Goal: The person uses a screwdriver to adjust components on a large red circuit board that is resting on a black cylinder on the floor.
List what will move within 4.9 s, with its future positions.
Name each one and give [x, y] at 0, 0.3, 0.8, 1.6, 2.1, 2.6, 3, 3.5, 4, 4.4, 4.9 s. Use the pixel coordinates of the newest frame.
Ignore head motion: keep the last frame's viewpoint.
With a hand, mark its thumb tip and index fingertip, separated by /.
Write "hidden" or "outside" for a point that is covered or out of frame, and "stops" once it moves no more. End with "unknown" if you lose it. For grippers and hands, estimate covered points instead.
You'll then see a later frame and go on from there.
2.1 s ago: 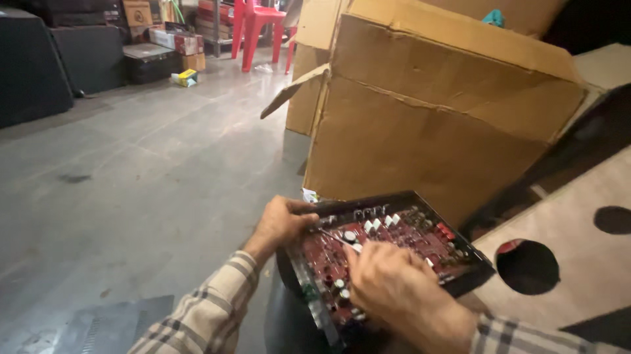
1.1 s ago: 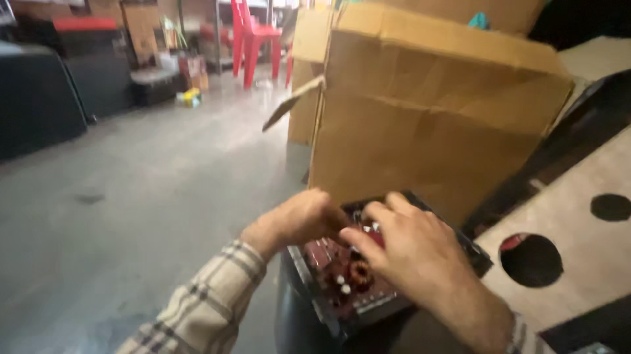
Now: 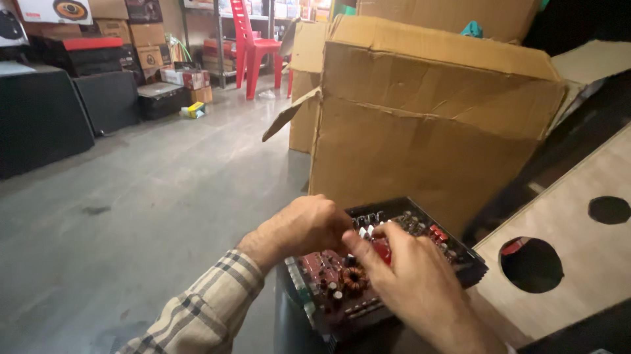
red circuit board in black amplifier case: [363, 273] [363, 273] [363, 273] [363, 273] [363, 273] [363, 273] [363, 273] [363, 273] [363, 273] [363, 273] [380, 270]
red-handled screwdriver: [377, 247] [355, 252] [357, 255] [360, 257] [360, 259] [355, 256] [380, 234] [449, 176] [494, 149] [586, 172] [507, 257]
left hand: [349, 246]/[347, 241] [347, 254]/[353, 247] [347, 253]/[344, 245] [339, 254]/[342, 245] [312, 229]/[324, 230] [306, 228]/[310, 225] [290, 208]/[289, 206] outside outside [218, 227]/[219, 218] [315, 220]/[298, 224]
right hand: [349, 242]/[378, 257] [353, 265]/[354, 248] [358, 247]/[366, 249] [354, 267]/[356, 242] [358, 274]/[349, 253] [365, 273]/[353, 251] [394, 255]/[382, 233] [471, 192]/[452, 173] [488, 177]/[478, 162] [528, 158]/[522, 152] [479, 251]/[496, 278]

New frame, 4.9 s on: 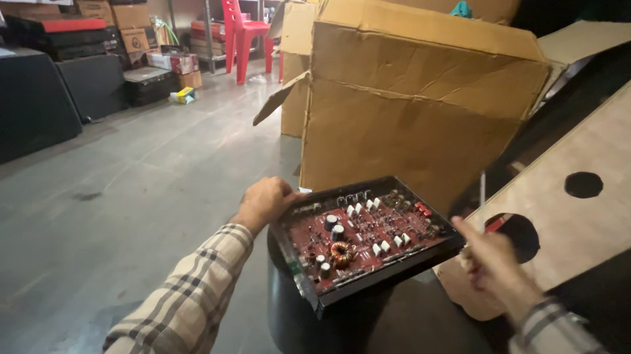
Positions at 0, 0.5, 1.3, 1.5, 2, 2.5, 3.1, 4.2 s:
red circuit board in black amplifier case: [363, 237] [349, 237] [345, 236] [354, 231] [356, 232] [354, 246] [348, 243] [356, 243]
red-handled screwdriver: [483, 226] [401, 197] [428, 239] [452, 208] [454, 218] [434, 198] [452, 194] [437, 228]
left hand: [303, 195]/[288, 200] [287, 233]/[269, 251] [285, 181]/[271, 165] [274, 203]/[261, 200] [296, 182]/[289, 162] [279, 219]/[261, 177] [352, 181]/[349, 159] [378, 201]/[365, 185]
right hand: [457, 221]/[472, 246] [385, 217]/[396, 206] [428, 268]/[418, 248] [425, 220]/[439, 222] [443, 218]/[440, 227] [416, 201]/[419, 205] [442, 207]/[447, 189] [430, 231]/[434, 220]

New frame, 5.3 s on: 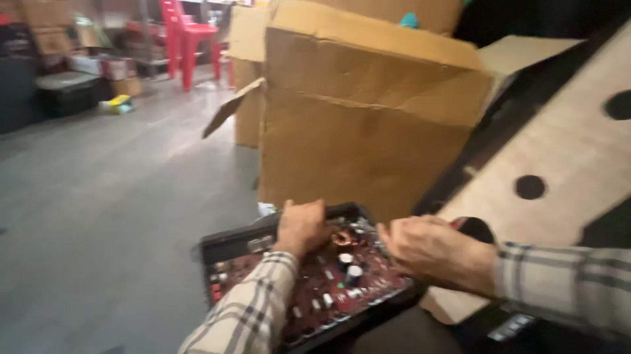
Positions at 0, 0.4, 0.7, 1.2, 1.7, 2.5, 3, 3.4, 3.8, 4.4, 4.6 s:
red-handled screwdriver: [380, 234] [396, 231] [392, 232] [387, 232] [391, 234] [400, 216] [405, 225] [407, 228] [405, 224] [414, 219] [410, 222]
left hand: [340, 223]/[325, 210] [343, 224]/[325, 209] [338, 221]/[323, 209] [341, 221]/[324, 208] [341, 217]/[332, 200] [380, 218]/[384, 216] [380, 227]/[383, 221] [384, 229]/[388, 220] [387, 225]/[389, 220] [374, 221]/[378, 208] [342, 213]/[342, 210]
right hand: [419, 242]/[395, 218] [405, 227]/[400, 238] [398, 234]/[384, 237] [415, 235]/[389, 218] [399, 245]/[393, 227] [411, 198]/[420, 221] [393, 227]/[407, 203] [404, 239]/[395, 222] [414, 214]/[412, 217] [411, 216]/[414, 212] [415, 231]/[409, 221]

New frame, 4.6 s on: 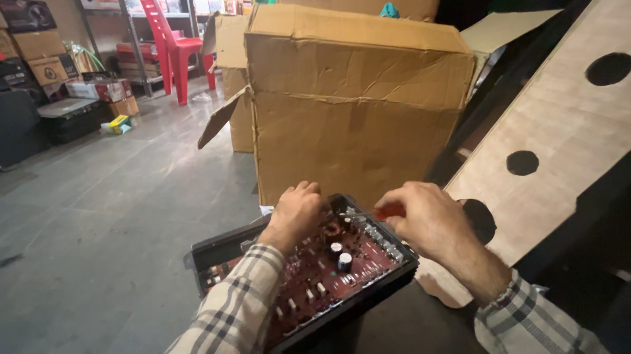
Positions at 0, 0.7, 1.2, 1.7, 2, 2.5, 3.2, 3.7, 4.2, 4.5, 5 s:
red-handled screwdriver: [381, 212] [376, 214] [375, 207] [379, 202] [373, 212] [349, 232] [360, 241] [359, 239] [359, 238] [364, 238] [353, 227]
small metal clamp with screw: hidden hidden [187, 178] outside hidden hidden hidden hidden hidden hidden hidden
left hand: [323, 212]/[323, 209] [324, 208]/[324, 210] [188, 190]/[177, 188] outside outside [296, 216]/[296, 205] [304, 231]/[301, 220] [307, 230]/[298, 211] [304, 233]/[300, 221] [306, 228]/[287, 215] [304, 226]/[289, 214]
right hand: [386, 220]/[380, 211] [385, 222]/[376, 215] [394, 222]/[385, 211] [395, 209]/[383, 196] [392, 220]/[390, 211] [346, 232]/[353, 227] [363, 243]/[367, 235] [364, 239]/[369, 233] [367, 230]/[369, 239] [370, 230]/[369, 243] [353, 239]/[345, 232]

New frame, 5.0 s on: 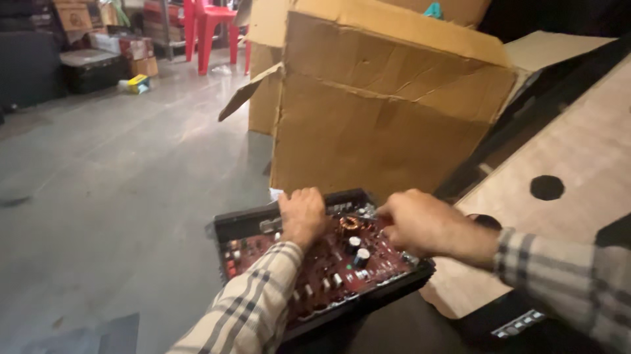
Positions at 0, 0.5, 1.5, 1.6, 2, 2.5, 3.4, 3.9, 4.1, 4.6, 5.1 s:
red-handled screwdriver: [385, 218] [388, 225] [394, 227] [389, 216] [391, 213] [386, 216] [394, 219] [394, 221] [402, 214] [397, 217] [387, 213]
small metal clamp with screw: hidden hidden hidden hidden hidden hidden hidden hidden hidden [175, 178] outside
left hand: [326, 212]/[313, 198] [327, 215]/[315, 195] [371, 228]/[379, 223] [374, 218]/[381, 215] [370, 218]/[378, 212] [368, 223]/[372, 214] [338, 216]/[344, 201] [328, 206]/[330, 206] [326, 203]/[327, 201] [171, 185]/[167, 182] outside
right hand: [383, 230]/[375, 222] [388, 233]/[411, 230] [408, 194]/[425, 216] [411, 199]/[422, 230] [389, 223]/[395, 202] [393, 224]/[388, 205] [391, 224]/[395, 214] [397, 227]/[395, 213] [405, 221]/[405, 209] stops

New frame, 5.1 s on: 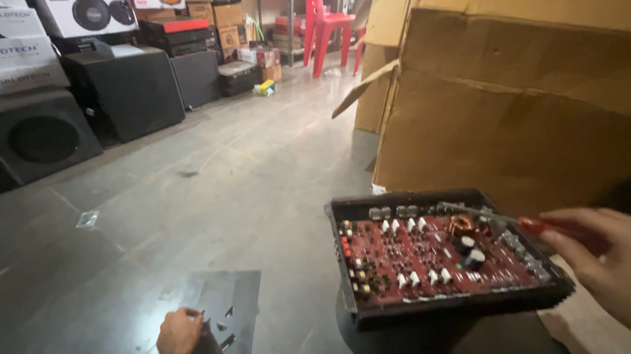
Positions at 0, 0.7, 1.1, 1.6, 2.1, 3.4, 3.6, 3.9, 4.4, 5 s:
red-handled screwdriver: [528, 225] [484, 235] [484, 239] [479, 246] [475, 249] [461, 218] [475, 221] [471, 225] [477, 224] [486, 222]
left hand: [202, 316]/[199, 314] [313, 175]/[312, 168] [409, 212]/[401, 197] [413, 217]/[399, 197] [414, 217]/[397, 201] [414, 213]/[396, 196] [414, 212]/[395, 195] [416, 212]/[407, 187] [451, 222]/[444, 219] [458, 217]/[459, 214]
right hand: [553, 236]/[550, 223] [498, 233]/[511, 226] [487, 246]/[495, 235] [489, 257]/[499, 243] [479, 261]/[492, 245] [488, 211]/[494, 189] [473, 232]/[498, 232] [477, 225]/[485, 226] [471, 246]/[464, 221] [489, 232]/[483, 215]

